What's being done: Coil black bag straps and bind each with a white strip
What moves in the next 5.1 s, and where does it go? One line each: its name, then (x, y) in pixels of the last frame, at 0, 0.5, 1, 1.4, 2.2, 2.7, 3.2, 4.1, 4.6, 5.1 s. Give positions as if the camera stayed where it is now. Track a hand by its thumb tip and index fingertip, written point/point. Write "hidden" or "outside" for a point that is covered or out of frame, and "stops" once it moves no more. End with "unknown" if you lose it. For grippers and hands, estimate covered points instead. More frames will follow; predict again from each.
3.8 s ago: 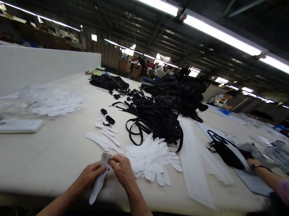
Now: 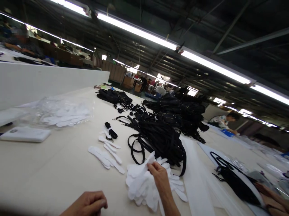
left hand: (108, 198)/(107, 209) (90, 181)/(94, 183) (88, 182)/(92, 181) (82, 156)/(84, 148) (88, 165)/(94, 159) (96, 150)/(103, 150) (88, 150)/(90, 148) (93, 154)/(94, 154) (89, 175)/(97, 156) (88, 159)/(90, 150)
right hand: (149, 164)/(149, 170) (114, 152)/(114, 144) (102, 156)/(101, 151) (113, 160)/(115, 154) (108, 163)/(109, 155) (113, 171)/(111, 164) (112, 171)/(110, 165) stops

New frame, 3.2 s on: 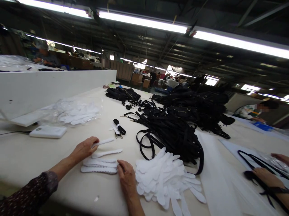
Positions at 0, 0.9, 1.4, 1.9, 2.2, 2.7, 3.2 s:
left hand: (97, 145)/(99, 144) (102, 149)/(103, 149) (98, 169)/(105, 151) (97, 154)/(99, 145) (99, 158)/(100, 155) (96, 153)/(98, 151) (99, 155)/(102, 155)

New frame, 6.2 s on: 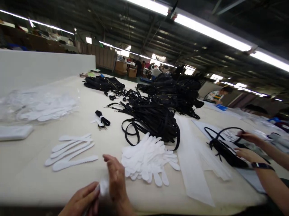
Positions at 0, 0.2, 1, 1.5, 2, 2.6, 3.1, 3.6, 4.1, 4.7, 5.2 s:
stack of white strips: hidden (86, 194) (90, 199) (90, 197) (87, 192) (83, 186) (81, 188) (79, 174) (90, 191) (92, 197) (77, 196)
white fabric strip: hidden hidden hidden hidden hidden hidden (93, 174) (108, 172) (141, 153) hidden hidden
right hand: (108, 163)/(104, 157) (115, 163)/(111, 158) (101, 176)/(101, 171) (100, 176)/(98, 178) unknown

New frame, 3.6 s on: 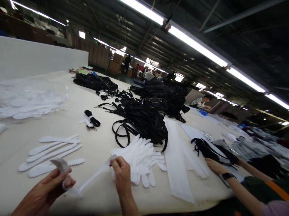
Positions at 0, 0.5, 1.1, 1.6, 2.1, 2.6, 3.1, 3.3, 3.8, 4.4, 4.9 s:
stack of white strips: (63, 177) (75, 195) (77, 201) (59, 201) (74, 202) (74, 198) (70, 192) (62, 175) (69, 197) (65, 177) (65, 204)
white fabric strip: (96, 175) (131, 154) hidden hidden hidden hidden hidden hidden hidden hidden hidden
white fabric strip: hidden hidden hidden (110, 167) (116, 159) hidden hidden hidden hidden hidden hidden
white fabric strip: hidden hidden hidden hidden hidden hidden (81, 182) (98, 169) (113, 157) hidden hidden
white fabric strip: hidden hidden hidden hidden hidden hidden hidden hidden hidden (93, 174) (113, 156)
left hand: (70, 172)/(71, 170) (85, 180)/(87, 182) (86, 182)/(89, 182) (76, 176)/(80, 180) (85, 182)/(88, 187) (85, 182)/(90, 181) (79, 174)/(85, 173) (68, 168)/(75, 169) (78, 177)/(83, 184) (69, 171)/(76, 173) (80, 180)/(84, 188)
right hand: (114, 159)/(113, 166) (136, 150)/(135, 145) (89, 177)/(88, 179) (119, 152)/(118, 155) (111, 162)/(111, 153) (87, 176)/(85, 180) (92, 168)/(91, 174) (111, 156)/(110, 162) (113, 158)/(115, 148) (106, 157)/(108, 165) (112, 157)/(113, 148)

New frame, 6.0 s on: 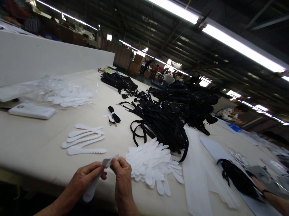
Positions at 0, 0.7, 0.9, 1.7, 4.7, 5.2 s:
stack of white strips: (96, 180) (91, 180) (93, 181) (94, 188) hidden hidden
left hand: (105, 166)/(107, 169) (101, 163)/(104, 169) (103, 165)/(106, 171) (106, 172)/(110, 172) unknown
right hand: (113, 158)/(112, 166) (152, 148)/(154, 142) (149, 149)/(148, 143) (112, 163)/(114, 170) unknown

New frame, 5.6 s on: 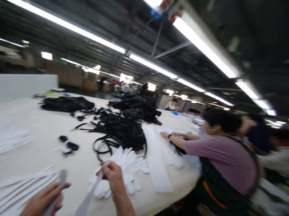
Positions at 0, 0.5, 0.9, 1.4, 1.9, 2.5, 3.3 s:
stack of white strips: hidden outside outside (103, 161) hidden hidden hidden
stack of white strips: (27, 205) (27, 205) (27, 205) (27, 205) (30, 202) (59, 191) (44, 180)
white fabric strip: (92, 192) outside outside (103, 161) hidden hidden hidden
right hand: (101, 164)/(100, 165) (62, 187)/(59, 194) (60, 199)/(55, 207) (108, 150)/(109, 152) (84, 170)/(83, 168) (72, 173)/(72, 175) (96, 156)/(97, 160)

